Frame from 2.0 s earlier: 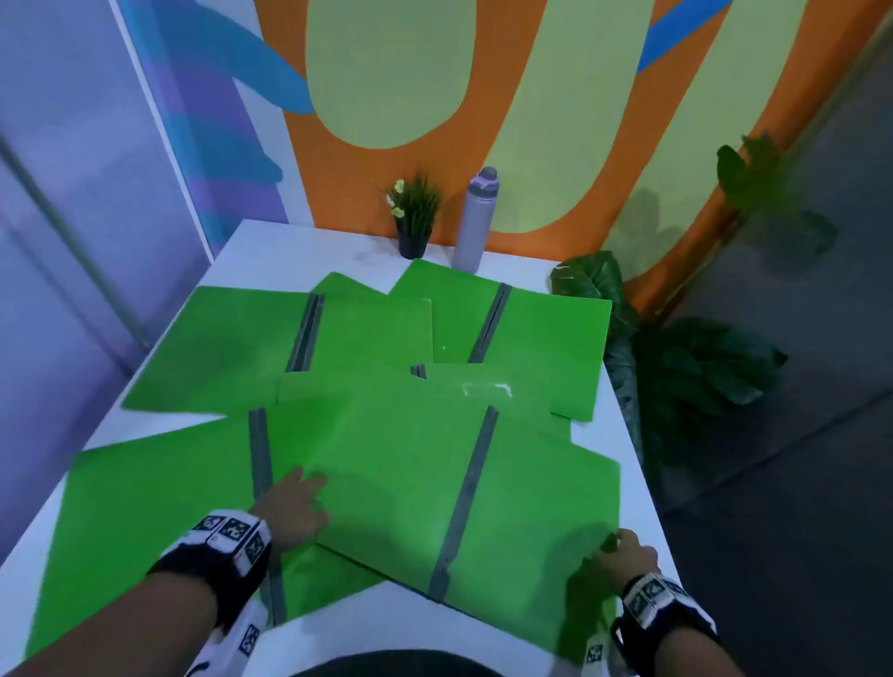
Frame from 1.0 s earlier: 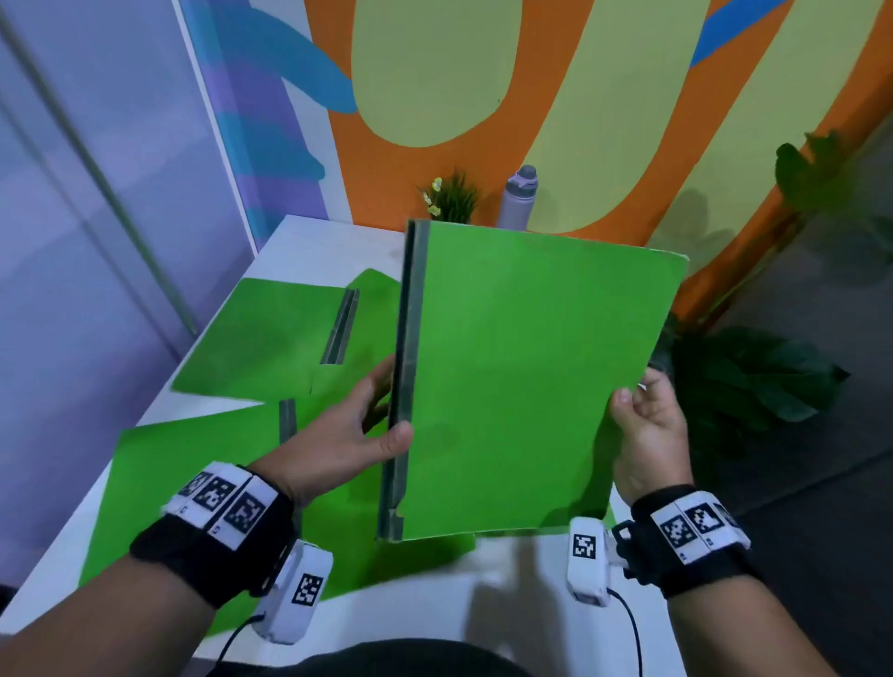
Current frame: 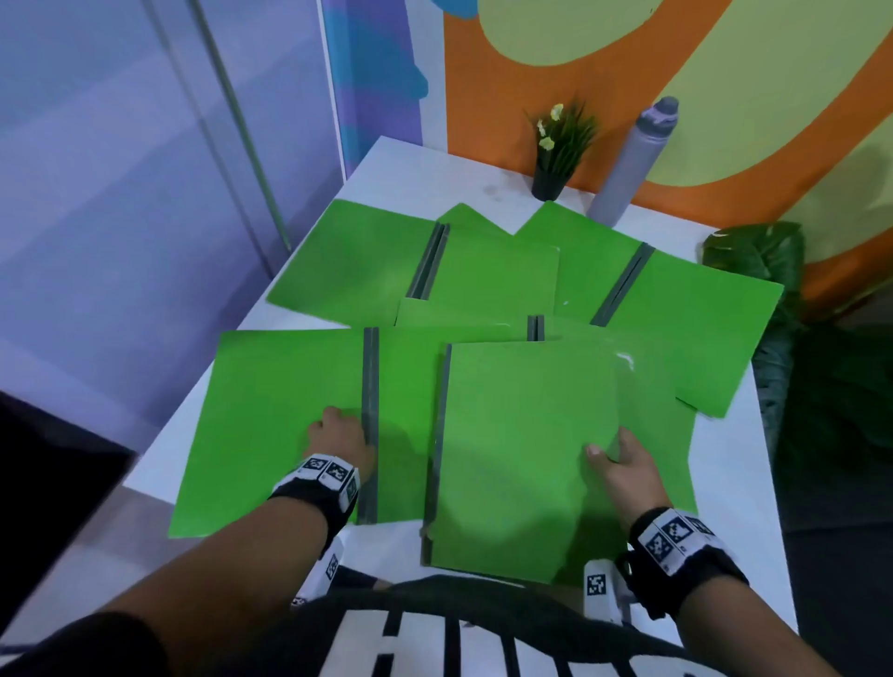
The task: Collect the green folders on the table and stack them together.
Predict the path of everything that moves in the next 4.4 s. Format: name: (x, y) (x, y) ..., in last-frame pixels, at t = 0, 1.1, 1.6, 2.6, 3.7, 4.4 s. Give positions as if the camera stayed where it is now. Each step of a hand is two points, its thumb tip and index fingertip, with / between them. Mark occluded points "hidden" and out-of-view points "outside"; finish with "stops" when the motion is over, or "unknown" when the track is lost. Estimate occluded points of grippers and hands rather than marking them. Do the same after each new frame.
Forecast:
green folder with grey spine: (523, 454) (502, 395) (566, 384) (436, 411) (327, 281) (337, 242)
green folder with grey spine: (356, 419) (343, 388) (463, 359) hidden hidden hidden
green folder with white scuff mark: (645, 405) (645, 405) (613, 406) (567, 408) (578, 251) (477, 312)
left hand: (372, 447)/(351, 444) (371, 423)/(352, 397) (421, 356)/(426, 331) (370, 392)/(367, 389) (247, 316)/(253, 254) (397, 303)/(352, 267)
right hand: (586, 445)/(617, 425) (572, 407)/(600, 372) (611, 419)/(650, 387) (632, 481)/(668, 469) (728, 307)/(735, 281) (584, 372)/(590, 345)

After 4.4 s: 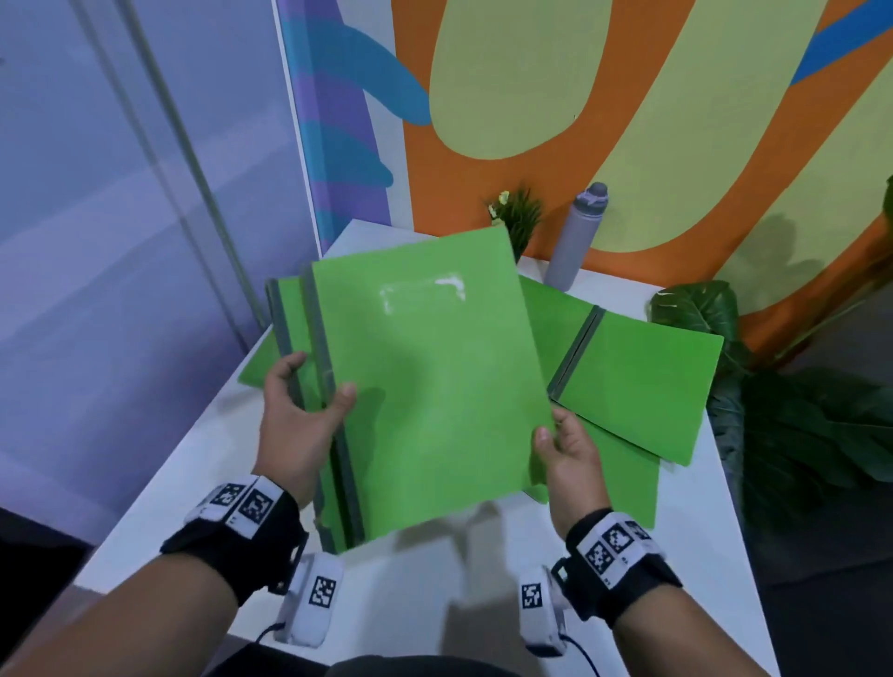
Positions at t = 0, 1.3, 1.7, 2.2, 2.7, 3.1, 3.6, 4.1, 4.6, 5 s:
green folder with white scuff mark: (426, 384) (542, 482) (542, 443) (531, 419) (473, 477) (478, 480) (509, 464) hidden hidden hidden
green folder with grey spine: (258, 363) (394, 344) (366, 379) (360, 359) (353, 466) (322, 348) (414, 460) (396, 433) (349, 438) (367, 472)
green folder with grey spine: (624, 477) (624, 477) (624, 477) (624, 477) (624, 477) (624, 477) (624, 477) (624, 477) (501, 416) (490, 492)
left hand: (352, 380)/(311, 349) (396, 394)/(385, 386) (330, 419)/(319, 407) (270, 360)/(271, 357) (323, 539)/(316, 515) (231, 411)/(229, 388) (330, 506)/(331, 491) (343, 467)/(335, 457) (295, 472)/(284, 461) (315, 498)/(294, 491)
right hand: (535, 433)/(537, 407) (610, 515)/(625, 483) (607, 481)/(620, 446) (589, 466)/(610, 437) (541, 501)/(560, 472) (548, 510)/(553, 479) (512, 480)/(524, 469) (483, 454)/(491, 426) (515, 496)/(486, 454) (511, 542)/(487, 518)

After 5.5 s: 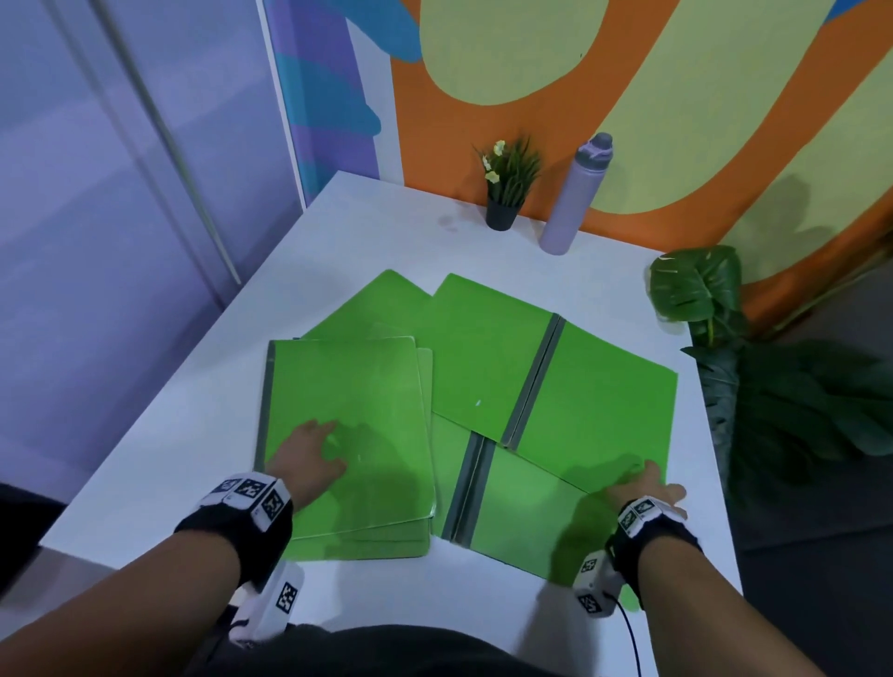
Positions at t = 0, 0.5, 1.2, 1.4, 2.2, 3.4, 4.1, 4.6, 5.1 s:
green folder with grey spine: (536, 384) (520, 339) (430, 355) (382, 397) (360, 442) (350, 424) (238, 377) hidden hidden
green folder with grey spine: (481, 491) (481, 491) (481, 491) (481, 491) (487, 457) (401, 215) (328, 396) (331, 412) (307, 406)
green folder with grey spine: (384, 304) (384, 304) (384, 304) (384, 304) (384, 304) (384, 304) (384, 304) (454, 376) (461, 328)
left hand: (344, 466)/(332, 422) (367, 485)/(353, 452) (364, 379)/(342, 359) (314, 433)/(316, 408) (272, 485)/(263, 433) (340, 451)/(297, 410) (290, 426)/(284, 421) (291, 448)/(273, 441) (248, 447)/(228, 402)
right hand: (611, 499)/(639, 478) (647, 417)/(659, 396) (527, 415)/(538, 386) (509, 443)/(505, 427) (597, 522)/(619, 508) (621, 298)/(608, 287) (495, 414)/(504, 399) (537, 464)/(546, 462) (601, 361)/(588, 338)

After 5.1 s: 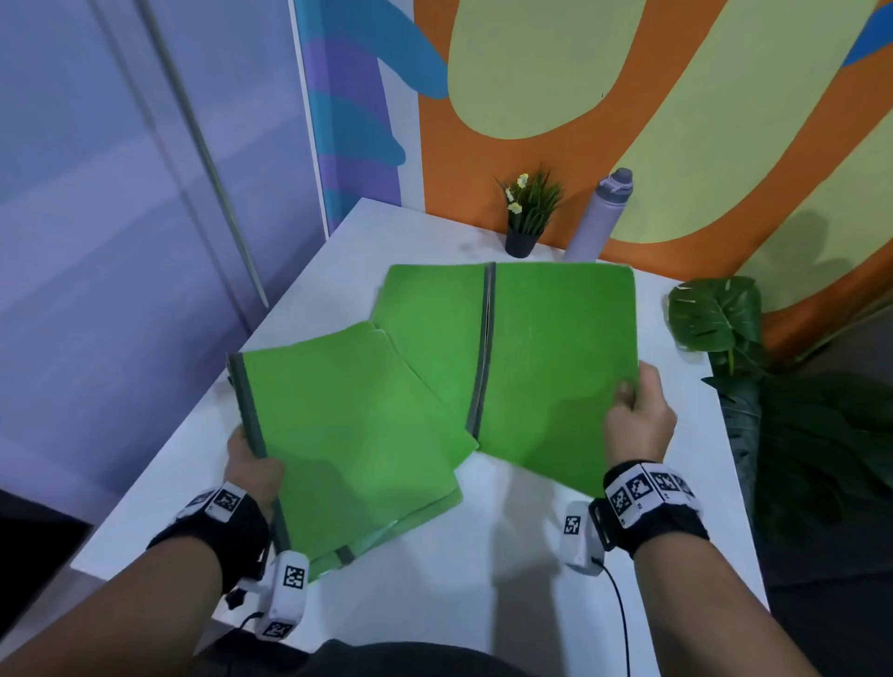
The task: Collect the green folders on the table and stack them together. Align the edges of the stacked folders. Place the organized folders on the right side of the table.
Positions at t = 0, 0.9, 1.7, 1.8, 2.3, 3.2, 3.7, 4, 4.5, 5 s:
green folder with grey spine: (495, 360) (470, 434) (484, 438) (482, 444) (494, 454) (494, 460) (496, 458) (502, 459) (497, 457) (498, 451)
left hand: (277, 472)/(258, 426) (331, 455)/(329, 399) (395, 443)/(389, 369) (381, 448)/(388, 376) (371, 435)/(373, 396) (375, 412)/(387, 404) (429, 423)/(364, 341) (414, 442)/(416, 367) (418, 448)/(424, 410) (423, 422)/(420, 379)
right hand: (631, 395)/(618, 372) (546, 426)/(548, 417) (556, 453)/(572, 408) (558, 457)/(579, 406) (577, 463)/(581, 425) (571, 466)/(574, 420) (584, 469)/(593, 408) (583, 458)/(594, 419) (567, 481)/(578, 440) (591, 439)/(601, 407)

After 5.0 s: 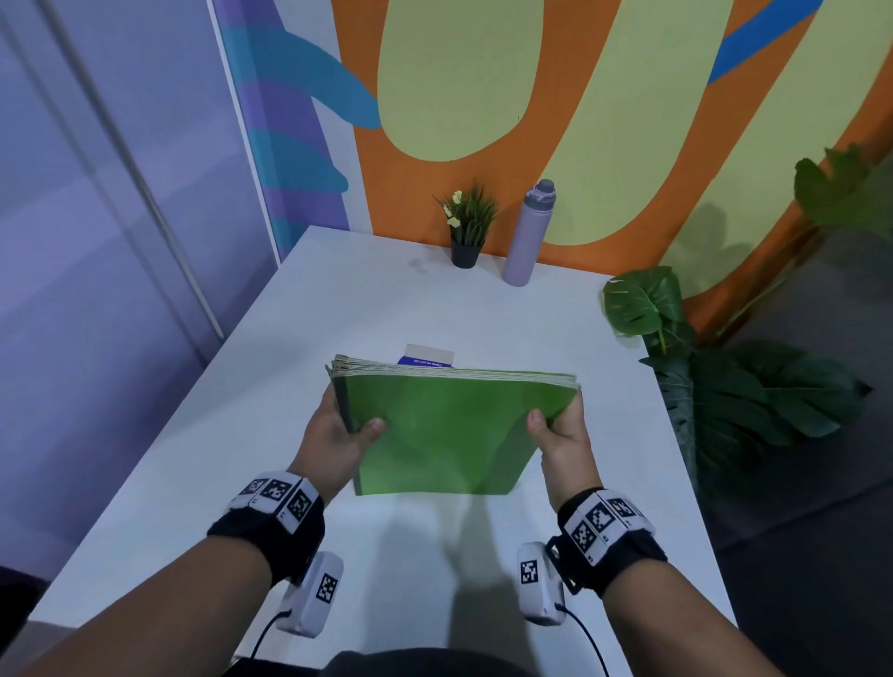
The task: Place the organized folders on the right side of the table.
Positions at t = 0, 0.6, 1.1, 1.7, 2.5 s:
green folder with grey spine: (444, 430) (451, 387) (400, 350) (543, 377) (549, 350)
left hand: (379, 420)/(371, 379) (380, 398)/(368, 373) (348, 370)/(349, 372) (377, 454)/(342, 420) (354, 472)/(328, 424)
right hand: (532, 415)/(535, 384) (545, 386)/(545, 377) (523, 384)/(486, 379) (562, 428)/(589, 413) (545, 388)/(547, 408)

